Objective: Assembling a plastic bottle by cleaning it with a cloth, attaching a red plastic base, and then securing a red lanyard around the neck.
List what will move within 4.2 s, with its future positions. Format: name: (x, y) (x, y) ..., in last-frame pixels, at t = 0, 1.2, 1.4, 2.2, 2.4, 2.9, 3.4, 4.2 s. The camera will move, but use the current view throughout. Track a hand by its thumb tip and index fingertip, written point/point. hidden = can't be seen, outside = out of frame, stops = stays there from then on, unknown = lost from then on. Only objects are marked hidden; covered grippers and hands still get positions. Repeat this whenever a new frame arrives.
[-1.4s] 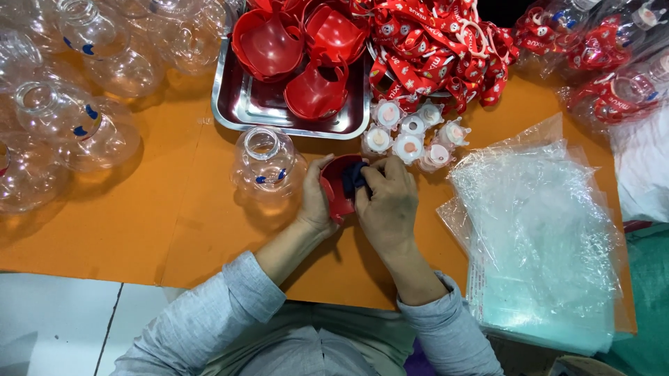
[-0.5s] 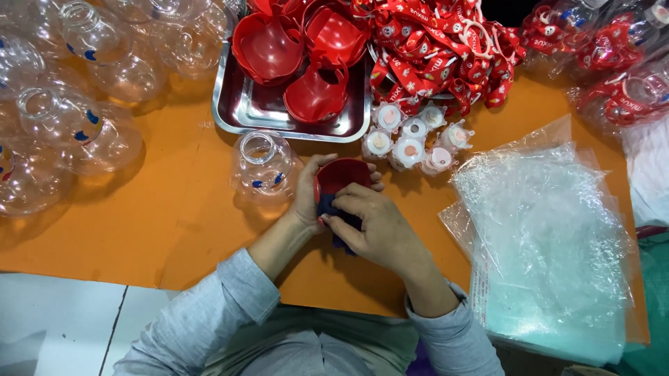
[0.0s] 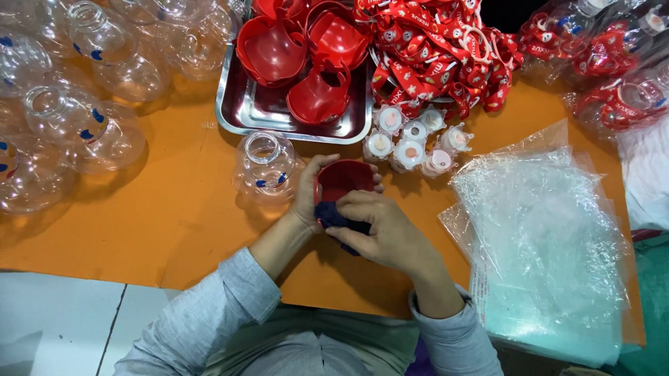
red plastic base: (343, 186) (352, 187) (343, 199) (344, 175) (356, 170) (379, 173) (376, 176) (358, 145)
navy blue cloth: (341, 219) (340, 194) (358, 175) (352, 191) (381, 167) (418, 162) (416, 138) (386, 152)
left hand: (343, 148)/(372, 164) (353, 160)/(362, 180) (346, 156)/(360, 168) (332, 148)/(340, 163) (334, 150)/(355, 166) (354, 143)/(375, 151) (363, 160)/(381, 169) (360, 163)/(372, 178)
right hand: (326, 229)/(328, 226) (332, 196)/(331, 183) (358, 176)/(358, 170) (336, 206)/(338, 192) (361, 177)/(371, 163) (409, 155)/(415, 152) (405, 171)/(409, 174) (368, 182)/(376, 152)

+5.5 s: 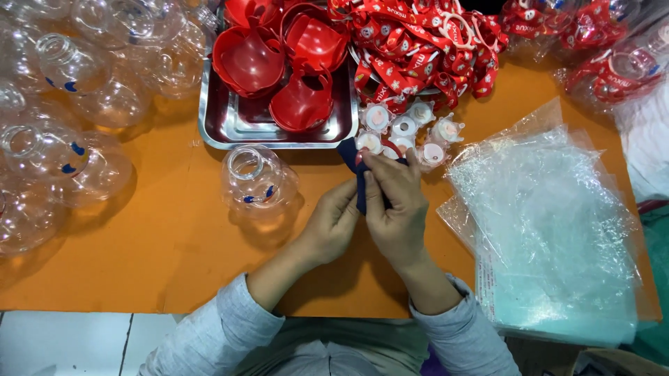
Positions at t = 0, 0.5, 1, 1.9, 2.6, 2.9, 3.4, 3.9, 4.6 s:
red plastic base: (364, 163) (338, 150) (344, 179) (357, 198) (363, 149) (355, 177) (336, 165) (365, 177) (356, 178)
navy blue cloth: (360, 172) (357, 169) (362, 176) (415, 162) (333, 170) (375, 162) (346, 181) (381, 162) (368, 201)
left hand: (360, 190)/(386, 185) (336, 171)/(352, 157) (329, 176)/(354, 180) (337, 180)/(353, 203) (331, 171)/(341, 173) (340, 179)/(352, 185) (341, 174)/(351, 183) (338, 175)/(356, 174) (328, 166)/(342, 159)
right hand: (367, 173)/(362, 155) (350, 182)/(344, 170) (381, 181)/(391, 137) (457, 161)/(420, 179) (336, 197)/(336, 157) (392, 175)/(397, 132) (347, 191)/(346, 156) (406, 179)/(394, 144) (397, 179)/(373, 211)

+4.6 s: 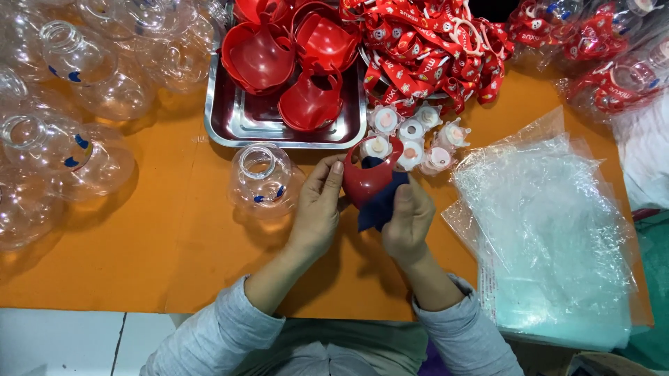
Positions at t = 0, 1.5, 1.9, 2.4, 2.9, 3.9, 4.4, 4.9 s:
red plastic base: (368, 178) (349, 200) (344, 197) (344, 197) (353, 186) (347, 200) (342, 189) (347, 194)
navy blue cloth: (380, 201) (352, 206) (354, 217) (356, 208) (351, 217) (362, 192) (348, 204) (356, 200)
left hand: (340, 165)/(353, 158) (348, 166)/(373, 167) (339, 167)/(376, 173) (342, 166)/(362, 179) (357, 191)/(347, 163) (338, 169)/(354, 181) (339, 159)/(357, 184) (338, 167)/(355, 186)
right hand: (411, 180)/(385, 211) (353, 217)/(335, 215) (340, 219)/(331, 205) (348, 206)/(343, 193) (355, 197)/(358, 180) (368, 182)/(371, 187) (352, 212)/(347, 194) (356, 207)/(354, 202)

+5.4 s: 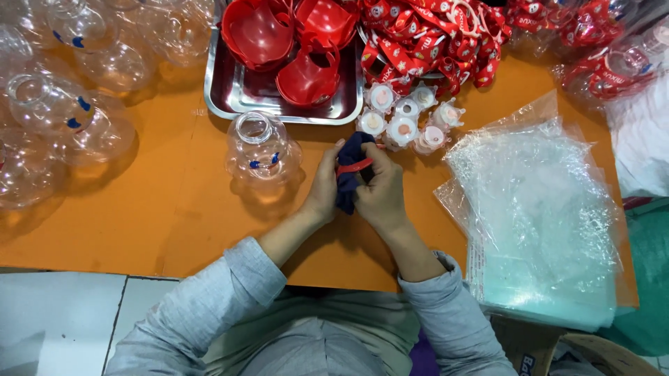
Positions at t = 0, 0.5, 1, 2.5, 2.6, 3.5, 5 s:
red plastic base: (351, 169) (342, 168) (339, 166) (349, 168) (350, 168) (358, 170) (334, 201)
navy blue cloth: (351, 172) (353, 167) (348, 168) (373, 209) (382, 208) (402, 157) (402, 161)
clear plastic bottle: (262, 151) (262, 151) (262, 151) (262, 151) (262, 151) (262, 151) (300, 166)
left hand: (338, 139)/(355, 152) (334, 137)/(347, 160) (332, 137)/(354, 154) (344, 139)/(361, 152) (343, 141)/(354, 146) (359, 193)/(333, 155) (315, 188)/(298, 127)
right hand: (354, 173)/(345, 162) (356, 169)/(362, 164) (345, 183)/(341, 166) (371, 196)/(354, 198) (383, 195)/(362, 199) (389, 156)/(368, 168) (346, 159)/(345, 181)

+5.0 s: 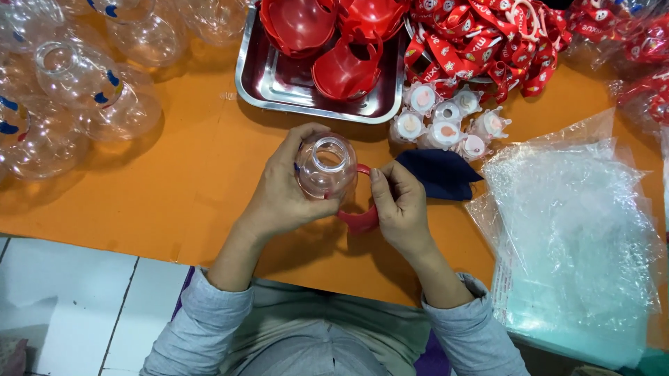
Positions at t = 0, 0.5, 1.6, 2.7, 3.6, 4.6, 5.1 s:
red plastic base: (359, 211) (357, 210) (348, 179) (337, 174) (339, 164) (335, 152) (339, 145)
clear plastic bottle: (325, 169) (323, 179) (338, 165) (337, 167) (339, 167) (335, 156) (341, 154)
left hand: (342, 199)/(331, 131) (337, 211)/(335, 144) (332, 202)/(320, 122) (350, 210)/(326, 133) (344, 210)/(326, 131) (336, 207)/(322, 126) (327, 161)/(333, 121)
right hand: (377, 169)/(372, 191) (367, 165)/(364, 186) (320, 214)/(364, 136) (330, 205)/(358, 140) (330, 205)/(362, 139) (349, 192)/(372, 146) (392, 175)/(393, 162)

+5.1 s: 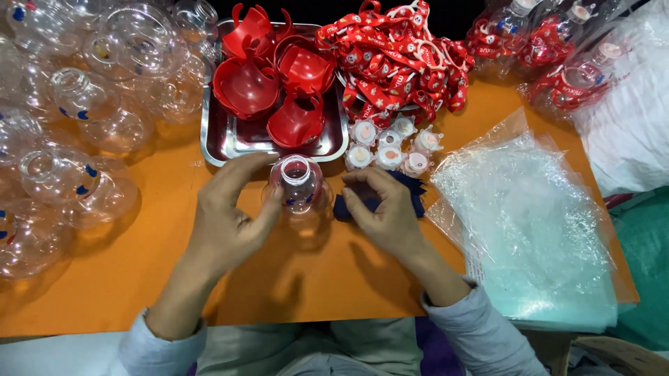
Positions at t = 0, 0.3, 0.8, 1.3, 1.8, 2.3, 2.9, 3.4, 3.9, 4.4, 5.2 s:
red printed lanyard with ring: hidden hidden hidden (361, 12) (493, 6) (412, 197) (357, 263) (355, 256) (333, 240) (276, 240) (300, 237)
left hand: (282, 191)/(279, 157) (314, 101)/(310, 86) (335, 24)/(328, 2) (340, 6)/(348, 5) outside/(437, 20) (340, 223)/(335, 223) (286, 302)/(286, 307) (322, 260)/(314, 257) (234, 244)/(240, 221) (201, 245)/(207, 225) (173, 215)/(185, 200)
right hand: (344, 192)/(343, 181) (365, 116)/(365, 109) (371, 33)/(375, 19) (373, 45)/(374, 13) outside (472, 139)/(461, 142) (425, 245)/(417, 236) (425, 239)/(414, 231) (449, 217)/(459, 230) (431, 225)/(390, 211) (415, 251)/(413, 249)

